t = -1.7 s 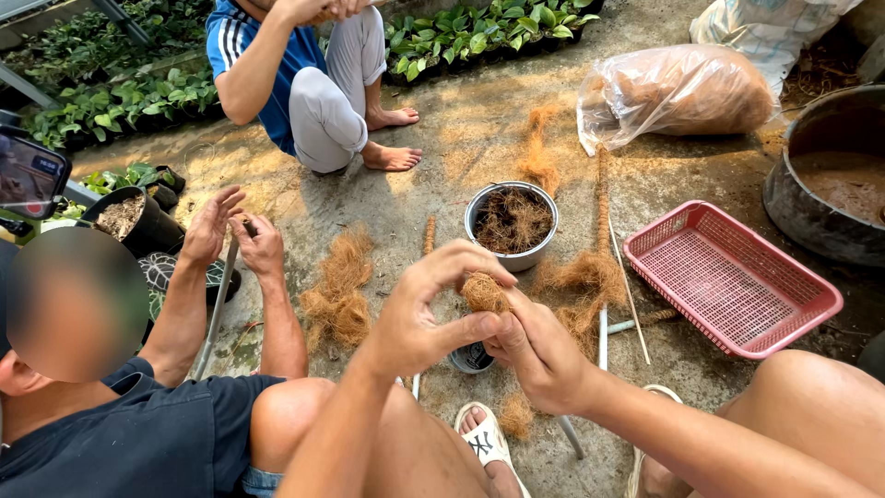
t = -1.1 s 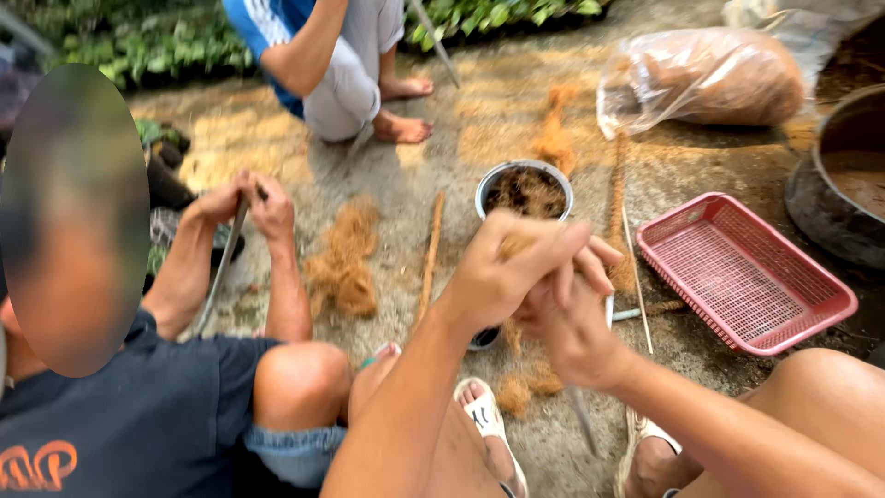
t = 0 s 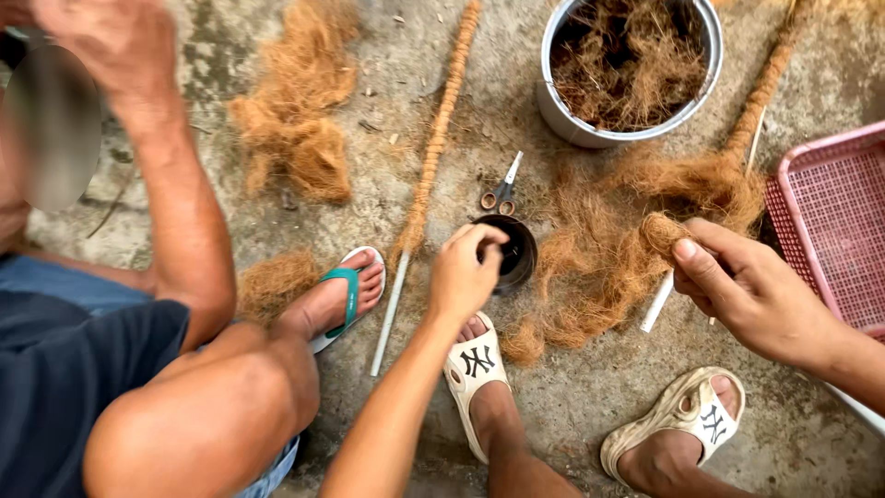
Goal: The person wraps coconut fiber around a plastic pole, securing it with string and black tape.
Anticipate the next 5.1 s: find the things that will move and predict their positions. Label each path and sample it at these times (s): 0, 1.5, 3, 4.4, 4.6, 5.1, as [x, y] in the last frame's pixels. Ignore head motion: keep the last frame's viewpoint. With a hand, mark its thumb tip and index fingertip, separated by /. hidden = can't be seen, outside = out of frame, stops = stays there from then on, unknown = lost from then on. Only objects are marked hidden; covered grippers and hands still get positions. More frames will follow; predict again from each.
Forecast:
gray plastic pole with coconut fiber wrapped end: [669, 239] [755, 239] hidden hidden hidden outside
black thread spool: hidden [770, 78] [195, 371] hidden hidden hidden
left hand: [501, 243]/[505, 236] outside/[802, 140] [173, 380]/[261, 331] unknown
right hand: [674, 249]/[694, 282] [822, 263]/[706, 127] unknown

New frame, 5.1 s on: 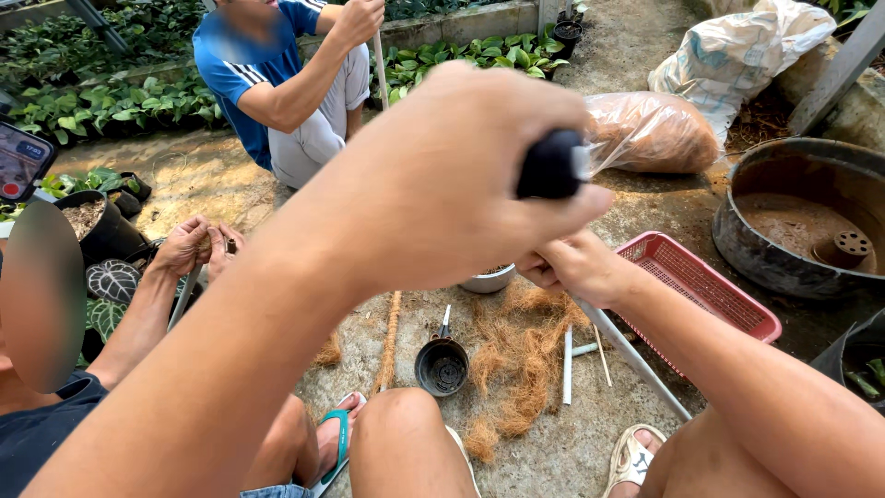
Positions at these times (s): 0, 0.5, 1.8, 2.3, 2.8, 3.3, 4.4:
gray plastic pole with coconut fiber wrapped end: [567, 284] [499, 301] [558, 190] [620, 161] [638, 134] [510, 207] [690, 131]
black thread spool: [550, 165] [536, 135] [551, 279] [254, 90] [340, 141] [426, 186] [332, 287]
left hand: [602, 202]/[546, 173] [567, 175]/[532, 163] [571, 251]/[543, 245] [311, 96]/[282, 98] [383, 169]/[354, 158] [474, 214]/[434, 204] [367, 292]/[370, 281]
right hand: [523, 230]/[540, 262] [514, 317]/[499, 286] [569, 202]/[549, 183] [624, 158]/[601, 106] [642, 122]/[619, 99] [528, 198]/[499, 237] [725, 103]/[693, 169]

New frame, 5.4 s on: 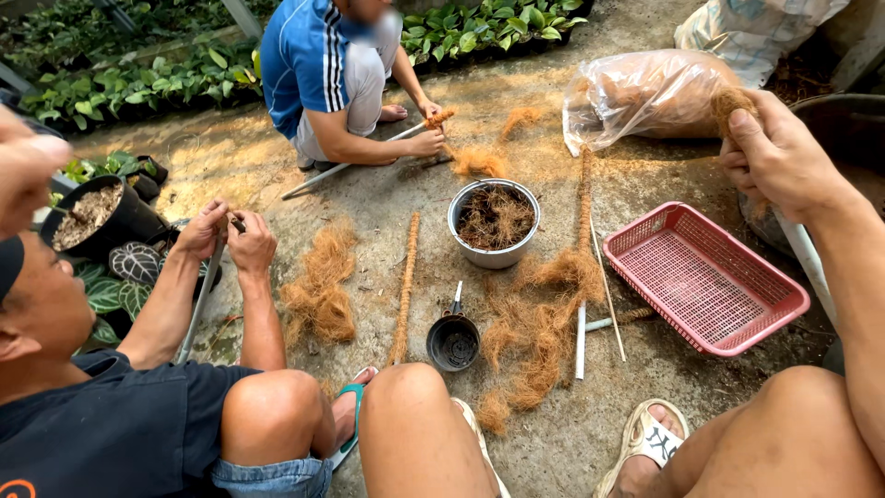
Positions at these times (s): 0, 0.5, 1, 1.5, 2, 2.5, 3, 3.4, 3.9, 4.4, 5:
gray plastic pole with coconut fiber wrapped end: [740, 122] [584, 166] [576, 165] [549, 206] [567, 150] [551, 217] [515, 246] [551, 184] [516, 252] [556, 204] [553, 171]
black thread spool: [425, 198] [503, 124] [504, 113] [537, 163] [475, 194] [522, 184] [461, 163] [480, 267] [534, 181] [447, 227] [515, 306]
left hand: [149, 135]/[148, 142] [563, 139]/[553, 130] [555, 130]/[532, 130] [544, 194]/[532, 172] [512, 184]/[500, 194] [538, 197]/[503, 177] [511, 166]/[468, 198] [515, 226]/[487, 240] [551, 213]/[533, 200] [501, 196]/[491, 238] [539, 263]/[536, 219]
right hand: [728, 113]/[714, 99] [611, 154]/[543, 132] [597, 154]/[560, 194] [522, 242]/[508, 238] [567, 156]/[546, 181] [524, 223]/[529, 210] [528, 261]/[530, 241] [549, 197]/[538, 187] [529, 271]/[522, 258] [563, 218]/[552, 237] [567, 194]/[578, 199]

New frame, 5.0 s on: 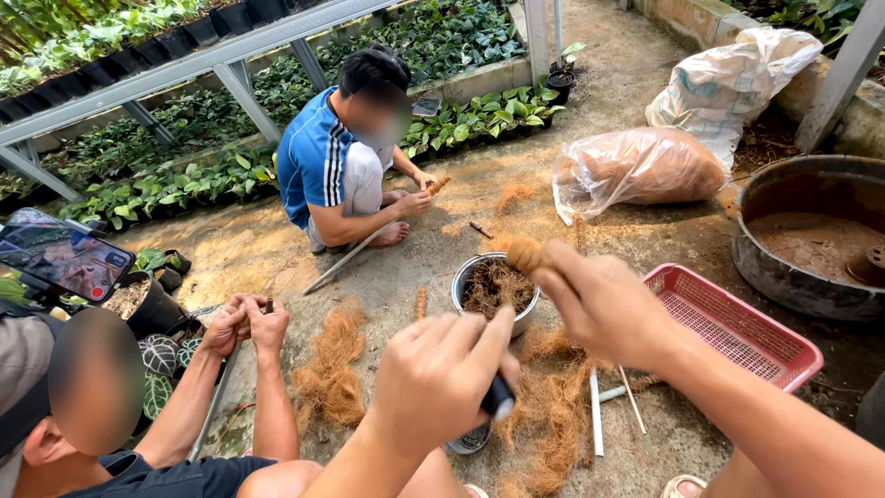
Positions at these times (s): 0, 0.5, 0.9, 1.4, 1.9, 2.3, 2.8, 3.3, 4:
gray plastic pole with coconut fiber wrapped end: [527, 256] [528, 254] [485, 408] [544, 306] [546, 254] [491, 379] [523, 277] [511, 386] [536, 302]
black thread spool: [495, 397] [534, 455] [518, 191] [438, 296] [609, 468] [506, 228] [475, 376] [468, 372] [478, 367]
left hand: [514, 352]/[504, 312] [560, 400]/[517, 407] [564, 175]/[528, 203] [465, 277]/[466, 303] [632, 399]/[598, 408] [547, 236]/[512, 252] [492, 331]/[484, 368] [495, 342]/[466, 365] [501, 330]/[496, 374]
right hand: [542, 276]/[554, 279] [537, 276]/[556, 265] [508, 427]/[511, 392] [556, 328]/[556, 302] [556, 272]/[577, 266] [509, 397]/[517, 368] [533, 296]/[540, 282] [520, 408]/[522, 381] [542, 315]/[546, 312]

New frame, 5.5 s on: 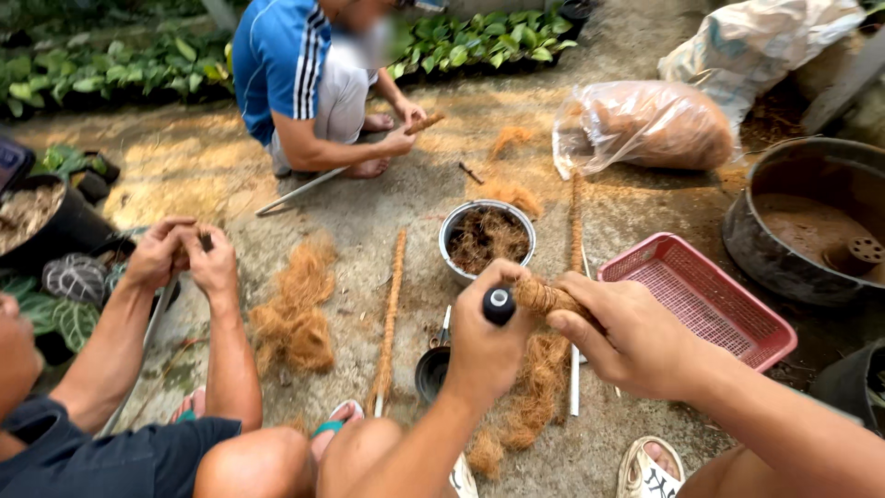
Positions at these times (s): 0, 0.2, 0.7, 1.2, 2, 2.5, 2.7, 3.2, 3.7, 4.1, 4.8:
gray plastic pole with coconut fiber wrapped end: [546, 300] [550, 297] [538, 285] [596, 213] [518, 348] [576, 258] [579, 251] [568, 314] [500, 323] [521, 316] [527, 261]
black thread spool: [499, 304] [491, 296] [485, 294] [555, 387] [561, 228] [494, 325] [551, 383] [573, 335] [506, 260] [493, 266] [477, 269]
left hand: [541, 299]/[535, 295] [524, 284]/[530, 277] [522, 273]/[521, 283] [573, 338]/[538, 376] [597, 242]/[545, 250] [532, 274]/[507, 324] [583, 323]/[533, 361] [554, 341]/[551, 318] [519, 279]/[497, 289] [508, 270]/[490, 279] [519, 257]/[513, 278]
right hand: [547, 322]/[562, 316] [541, 361]/[536, 291] [551, 311]/[533, 278] [597, 230]/[606, 261] [538, 369]/[539, 339] [592, 281]/[589, 299] [592, 274]/[593, 290] [538, 334]/[529, 335] [507, 342]/[514, 323] [513, 328]/[506, 319] [553, 294]/[536, 263]

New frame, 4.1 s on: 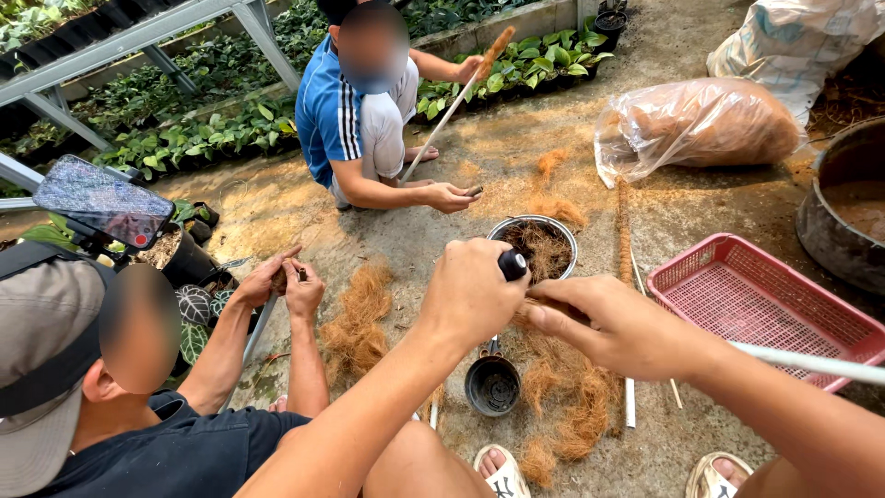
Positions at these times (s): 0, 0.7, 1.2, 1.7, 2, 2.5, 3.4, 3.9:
gray plastic pole with coconut fiber wrapped end: [536, 307] [546, 258] [539, 264] [524, 305] [524, 316] [522, 327] [536, 269] [550, 294]
black thread spool: [512, 264] [500, 268] [552, 325] [535, 249] [531, 258] [528, 267] [526, 337] [533, 333]
left hand: [525, 266]/[510, 276] [538, 255]/[533, 275] [569, 292]/[543, 297] [555, 277]/[524, 276] [556, 279]/[530, 281] [559, 277]/[532, 286] [538, 289]/[531, 320] [546, 285]/[531, 282]
right hand: [528, 317]/[525, 311] [570, 287]/[555, 259] [571, 292]/[558, 258] [554, 328]/[558, 300] [538, 349]/[564, 307] [539, 337]/[545, 310] [554, 286]/[555, 262] [544, 301]/[533, 284]

